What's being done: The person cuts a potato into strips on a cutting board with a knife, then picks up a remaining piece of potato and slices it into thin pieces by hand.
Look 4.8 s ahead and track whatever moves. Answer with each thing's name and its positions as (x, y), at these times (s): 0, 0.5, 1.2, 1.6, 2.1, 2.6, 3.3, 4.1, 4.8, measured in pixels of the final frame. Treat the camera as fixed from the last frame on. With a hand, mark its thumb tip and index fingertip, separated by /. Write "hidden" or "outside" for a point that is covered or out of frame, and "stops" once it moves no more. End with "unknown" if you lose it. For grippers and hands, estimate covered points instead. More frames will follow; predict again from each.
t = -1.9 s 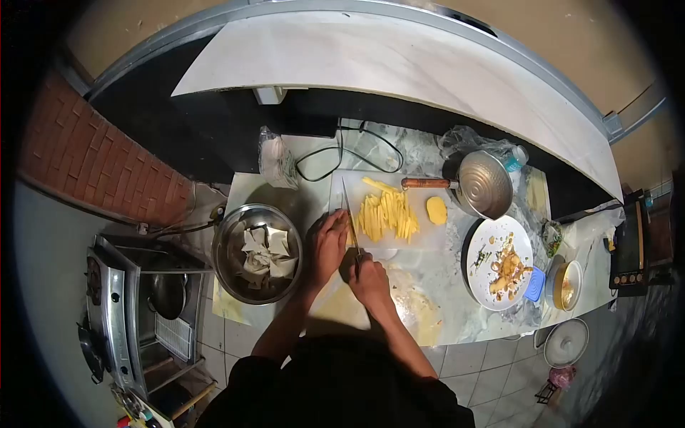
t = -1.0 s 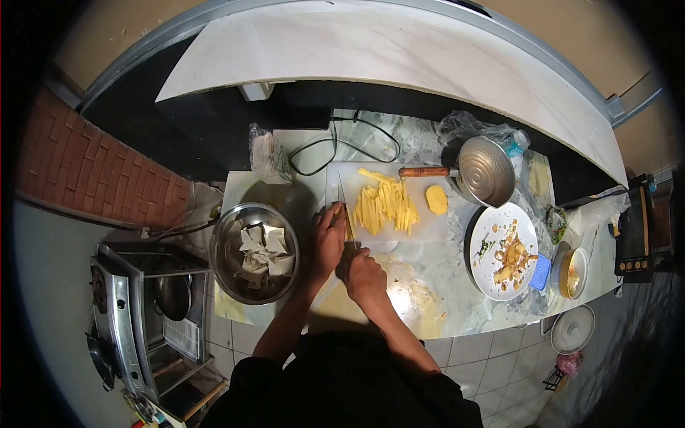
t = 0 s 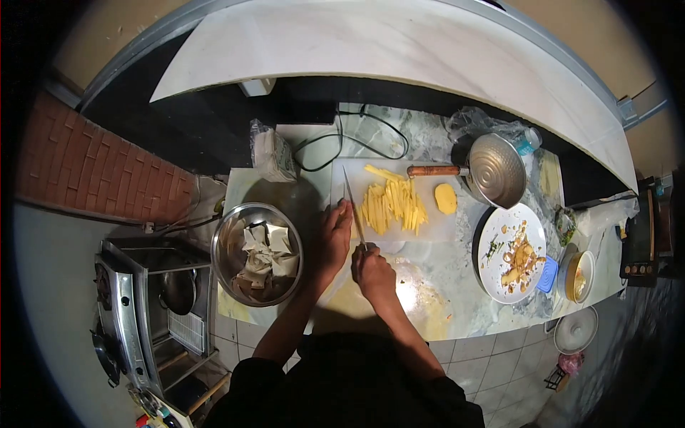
kitchen knife: (356, 219) (368, 213) (366, 220) (382, 216) (387, 214) (392, 214) (418, 214) (403, 214) (400, 218)
small bunch of potato strips: (364, 216) (375, 210) (373, 211) (373, 211) (378, 209) (380, 204) (384, 205) (377, 199) (375, 209)
left hand: (348, 223)/(350, 204) (348, 223)/(348, 205) (356, 237)/(346, 210) (360, 232)/(352, 208) (378, 201)/(392, 200) (381, 203)/(390, 201) (396, 209)/(389, 190) (390, 208)/(393, 199) (361, 216)/(360, 198)
right hand: (359, 253)/(370, 257) (370, 249)/(375, 254) (368, 247)/(365, 259) (396, 235)/(392, 255) (404, 236)/(397, 256) (407, 237)/(402, 256) (431, 236)/(422, 260) (418, 235)/(408, 257) (404, 242)/(398, 259)

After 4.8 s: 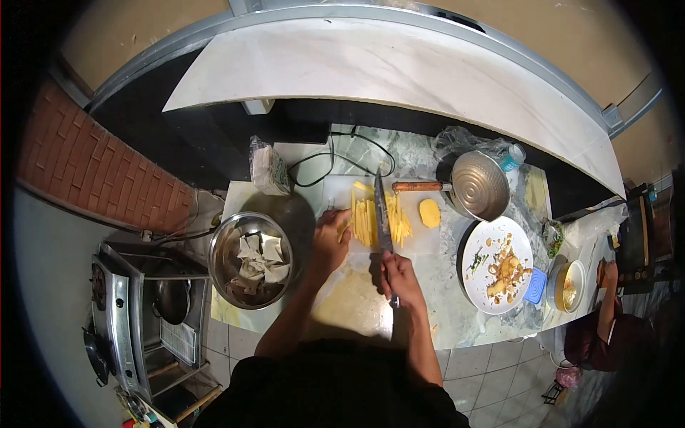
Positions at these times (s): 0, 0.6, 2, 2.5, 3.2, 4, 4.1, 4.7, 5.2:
kitchen knife: (384, 229) (347, 234) (343, 229) stops
left hand: (348, 228)/(347, 211) (339, 240)/(336, 220) (340, 248)/(337, 219) (337, 245)/(338, 220) (338, 242)/(338, 219) (336, 235)/(340, 218) stops
right hand: (387, 252)/(382, 268) (350, 266)/(359, 267) (345, 276)/(356, 266) (342, 272)/(352, 270) (346, 266)/(358, 263) (344, 262)/(356, 260) (342, 262)/(353, 260) (347, 276)/(356, 262) (343, 265)/(353, 266)

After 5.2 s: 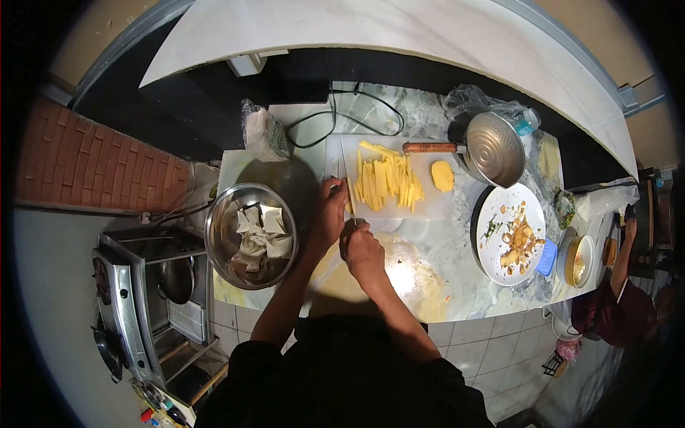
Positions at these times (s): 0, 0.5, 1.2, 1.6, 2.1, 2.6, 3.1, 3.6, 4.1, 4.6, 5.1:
right hand: (350, 235)/(362, 235) (359, 234)/(371, 234) (356, 236)/(365, 233) (359, 243)/(367, 232) (360, 242)/(367, 233) (358, 242)/(365, 235) (354, 238)/(363, 236) (361, 238)/(377, 236) (357, 233)/(370, 235) (359, 240)/(362, 232) (357, 241)/(360, 233)

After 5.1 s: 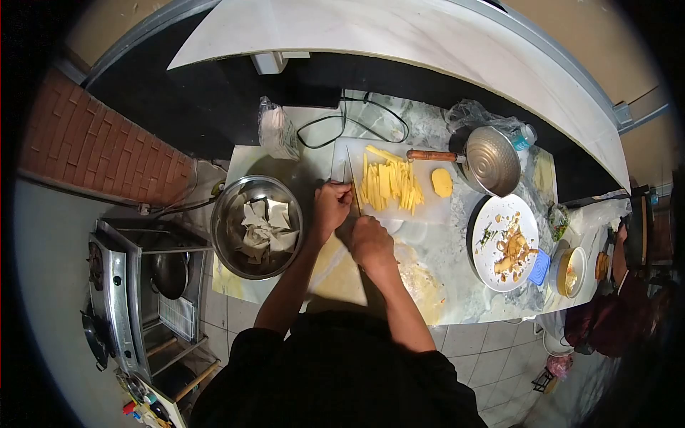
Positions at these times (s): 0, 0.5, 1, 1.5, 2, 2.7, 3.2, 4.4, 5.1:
right hand: (360, 238)/(362, 231) (359, 239)/(365, 233) (362, 238)/(369, 233) (367, 227)/(378, 229) (367, 227)/(379, 230) (359, 231)/(374, 230) (368, 236)/(371, 233) (364, 234)/(368, 234) (367, 227)/(372, 227)

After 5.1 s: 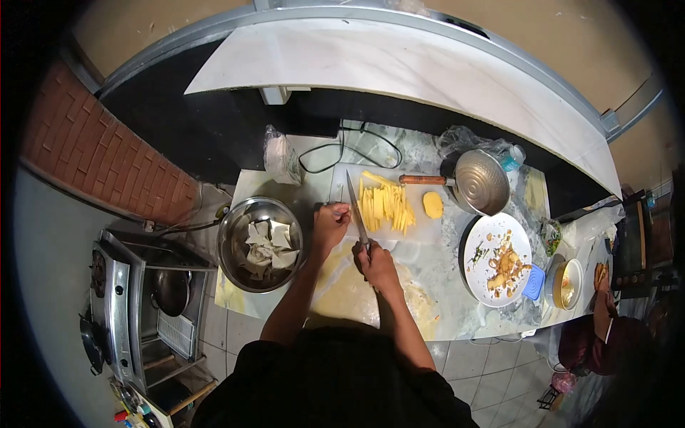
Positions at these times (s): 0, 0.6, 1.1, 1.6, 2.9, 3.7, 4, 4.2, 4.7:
kitchen knife: (359, 219) (375, 212) (375, 204) (386, 206) (447, 223) (450, 230) (434, 228) (418, 222) (422, 223)
rounded peeled potato piece: (432, 204) (432, 204) (432, 204) (432, 204) (433, 205) (426, 207) (400, 204) (395, 207) (393, 215)
pile of potato strips: (385, 204) (386, 203) (393, 198) (399, 195) stops
left hand: (348, 214)/(348, 207) (350, 207)/(350, 197) (376, 202)/(360, 182) (383, 204)/(367, 185) (428, 222)/(430, 201) (426, 219)/(431, 191) (406, 212)/(404, 190) (401, 210)/(397, 189) (388, 208)/(399, 198)
right hand: (363, 246)/(367, 248) (376, 235)/(386, 238) (383, 236)/(390, 239) (392, 239)/(399, 237) (446, 251)/(447, 262) (448, 259)/(446, 271) (426, 260)/(428, 275) (418, 257)/(417, 264) (418, 260)/(421, 270)

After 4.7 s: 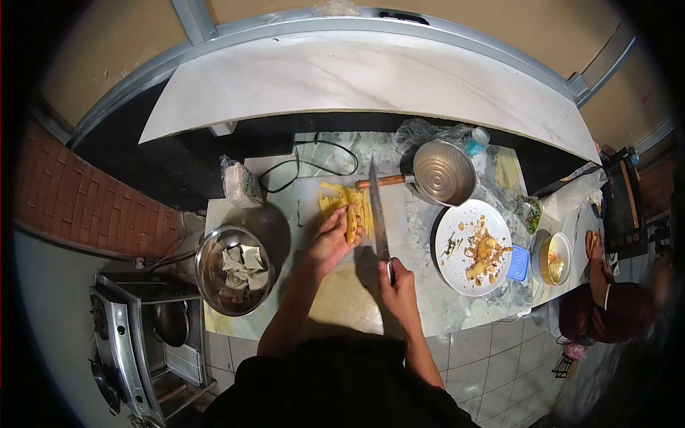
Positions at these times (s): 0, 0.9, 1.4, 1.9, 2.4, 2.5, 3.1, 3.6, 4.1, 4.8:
kitchen knife: (380, 228) (337, 234) (334, 239) (335, 238) (341, 233) (339, 234) (334, 243) (338, 245) (328, 254) (328, 252)
rounded peeled potato piece: (351, 224) (327, 236) (326, 242) (327, 245) (336, 252) (336, 253) (327, 266) (330, 271) (328, 272) (320, 262)
left hand: (342, 219)/(354, 206) (325, 231)/(330, 218) (318, 236)/(329, 226) (322, 240)/(336, 220) (324, 245)/(338, 220) (323, 247)/(337, 228) (322, 265)/(335, 229) (316, 259)/(337, 250) (314, 252)/(333, 259) (308, 246)/(322, 243)
right hand: (381, 265)/(387, 274) (346, 289)/(352, 282) (346, 293)/(353, 284) (346, 292)/(354, 287) (349, 291)/(358, 285) (349, 291)/(358, 285) (344, 305)/(355, 301) stops

